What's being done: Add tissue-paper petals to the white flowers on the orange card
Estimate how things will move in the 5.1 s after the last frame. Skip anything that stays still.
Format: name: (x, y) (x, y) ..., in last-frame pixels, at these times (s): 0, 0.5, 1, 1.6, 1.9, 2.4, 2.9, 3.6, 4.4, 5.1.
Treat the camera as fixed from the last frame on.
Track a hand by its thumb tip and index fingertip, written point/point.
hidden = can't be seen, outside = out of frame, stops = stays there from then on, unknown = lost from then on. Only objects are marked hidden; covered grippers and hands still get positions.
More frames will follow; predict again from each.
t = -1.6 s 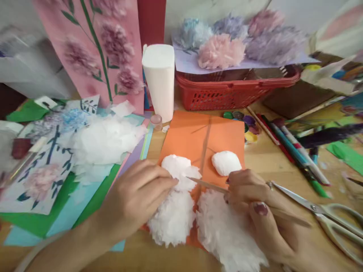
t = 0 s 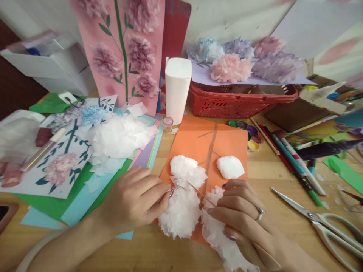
wooden sculpting stick: (231, 223) (238, 227) (245, 235) (277, 228) (271, 195) (247, 189) (245, 202) (240, 199) (232, 206) (237, 202)
small white tissue piece: hidden hidden (116, 131) (137, 149) (176, 185) (179, 193) (186, 197) (180, 198) (180, 205) (180, 201)
left hand: (166, 186)/(169, 191) (106, 148)/(114, 144) (119, 129)/(119, 129) (137, 152)/(138, 151) (169, 187)/(174, 187) (170, 195)/(174, 204) (175, 198)/(175, 207) (172, 196)/(168, 202) (178, 204)/(181, 181) (172, 194)/(177, 169)
right hand: (228, 225)/(208, 217) (258, 250)/(228, 230) (242, 234)/(231, 242) (278, 224)/(253, 229) (280, 188)/(252, 202) (261, 183)/(239, 199) (258, 193)/(235, 211) (255, 188)/(233, 210) (250, 196)/(225, 213) (258, 187)/(239, 210)

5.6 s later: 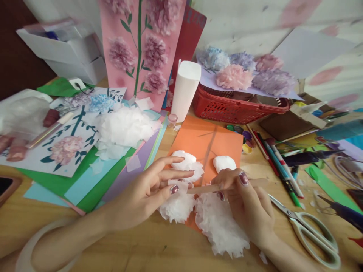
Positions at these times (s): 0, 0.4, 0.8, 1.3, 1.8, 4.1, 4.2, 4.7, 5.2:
wooden sculpting stick: (227, 187) (223, 194) (223, 194) (229, 180) (222, 181) (220, 192) (221, 193) (223, 198) (221, 204)
small white tissue piece: (179, 187) (181, 198) (178, 198) (158, 157) (175, 162) (185, 167) (184, 167) (183, 166) (192, 166)
left hand: (180, 187)/(185, 160) (177, 196)/(194, 169) (182, 203)/(193, 168) (157, 159)/(161, 148) (171, 159)/(174, 139) (171, 172)/(187, 157) (169, 171)/(184, 153) (168, 167)/(175, 172) (170, 171)/(177, 179)
right hand: (240, 174)/(221, 195) (237, 182)/(219, 200) (237, 183)/(219, 199) (236, 176)/(218, 185) (224, 186)/(207, 185) (218, 197)/(206, 195) (217, 194)/(205, 193) (217, 192)/(205, 190) (218, 202)/(204, 197)

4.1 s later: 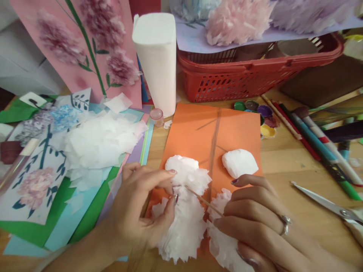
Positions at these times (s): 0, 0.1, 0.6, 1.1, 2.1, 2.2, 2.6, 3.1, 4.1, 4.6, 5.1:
wooden sculpting stick: (238, 229) (240, 232) (245, 238) (243, 256) hidden hidden (264, 178) (270, 186) (281, 194) (299, 204) (308, 215)
small white tissue piece: (180, 189) (178, 191) (178, 187) (188, 190) hidden hidden hidden hidden hidden hidden hidden
small white tissue piece: hidden hidden hidden hidden hidden hidden (145, 129) (190, 168) (198, 175) (203, 188) (203, 192)
left hand: (166, 193)/(179, 175) (162, 193)/(173, 173) (159, 188)/(169, 194) (162, 194)/(175, 202) (128, 130)/(132, 126) (136, 125)/(136, 125) (140, 131)/(136, 132) (183, 167)/(192, 154) (190, 177)/(199, 161) (198, 190)/(204, 166) (208, 210)/(210, 177)
right hand: (237, 244)/(216, 230) (234, 239)/(214, 229) (233, 225)/(215, 226) (238, 255)/(213, 239) unknown

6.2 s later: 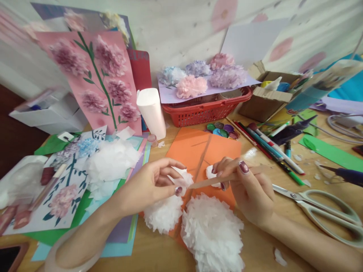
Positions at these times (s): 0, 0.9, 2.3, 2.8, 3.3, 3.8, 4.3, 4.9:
wooden sculpting stick: (226, 178) (230, 180) (232, 180) (229, 179) (227, 179) (228, 175) (232, 170) (228, 176)
small white tissue piece: (184, 182) (186, 188) (186, 192) (188, 197) (188, 199) (186, 190) (186, 185) (185, 191)
left hand: (182, 190)/(185, 171) (185, 192)/(189, 174) (185, 191)/(190, 176) (186, 197)/(192, 178) (189, 192)/(195, 183) (191, 183)/(193, 179) (189, 194)/(191, 174) (188, 189)/(189, 169)
right hand: (239, 162)/(220, 180) (237, 163)/(222, 185) (243, 157)/(226, 181) (237, 159)/(222, 182) (238, 160)/(222, 182) (242, 157)/(223, 177) (245, 153)/(226, 175) (239, 158)/(221, 178)

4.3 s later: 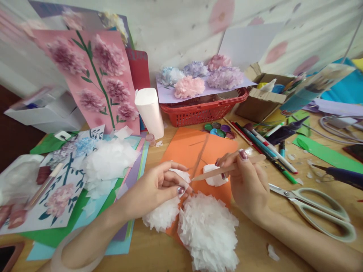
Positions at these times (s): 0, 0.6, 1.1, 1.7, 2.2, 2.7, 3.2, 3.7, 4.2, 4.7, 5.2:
wooden sculpting stick: (228, 168) (224, 174) (224, 171) (214, 176) (220, 177) (216, 185) (212, 186) (209, 189) (215, 188) (210, 179) (219, 180)
small white tissue piece: (183, 184) (182, 189) (180, 179) (178, 171) (184, 168) (187, 171) (184, 171) (180, 176) hidden hidden hidden
left hand: (186, 192)/(188, 172) (185, 187)/(187, 167) (179, 175)/(175, 156) (175, 168)/(167, 146) (173, 175)/(184, 162) (178, 173)/(186, 166) (161, 171)/(166, 169) (154, 189)/(158, 182) (158, 195)/(158, 185) (165, 207)/(160, 191) (107, 183)/(110, 185)
right hand: (240, 151)/(222, 173) (235, 156)/(218, 176) (234, 159)/(216, 176) (209, 173)/(204, 179) (212, 176)/(205, 176) (207, 183)/(200, 184) (201, 183)/(197, 186) (201, 185)/(195, 188) (209, 186)/(200, 189) (210, 182)/(199, 183) (217, 183)/(205, 178)

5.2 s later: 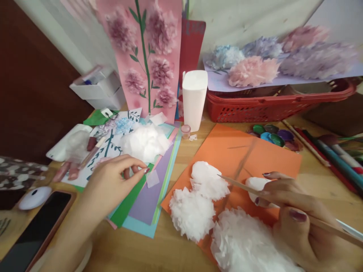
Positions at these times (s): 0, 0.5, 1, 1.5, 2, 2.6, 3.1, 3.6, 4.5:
wooden sculpting stick: (286, 208) (294, 210) (282, 199) (279, 205) (278, 200) (281, 196) (263, 196) (257, 204) (253, 212)
small white tissue piece: (152, 178) (161, 177) (218, 194) (217, 203) (216, 198) (220, 200) (202, 174) (202, 186) (204, 187)
left hand: (141, 167)/(144, 170) (154, 176)/(153, 183) (218, 200)/(223, 181) (216, 201)/(221, 183) (216, 196)/(216, 177) (222, 201)/(223, 183) (200, 172)/(203, 172) (194, 177)/(204, 182) (190, 186)/(198, 197)
right hand: (280, 210)/(261, 197) (304, 210)/(272, 206) (301, 186)/(269, 201) (301, 190)/(271, 205) (307, 183)/(278, 197) (303, 182)/(269, 192) (273, 192)/(246, 193) (263, 209)/(242, 207) (258, 223)/(233, 209)

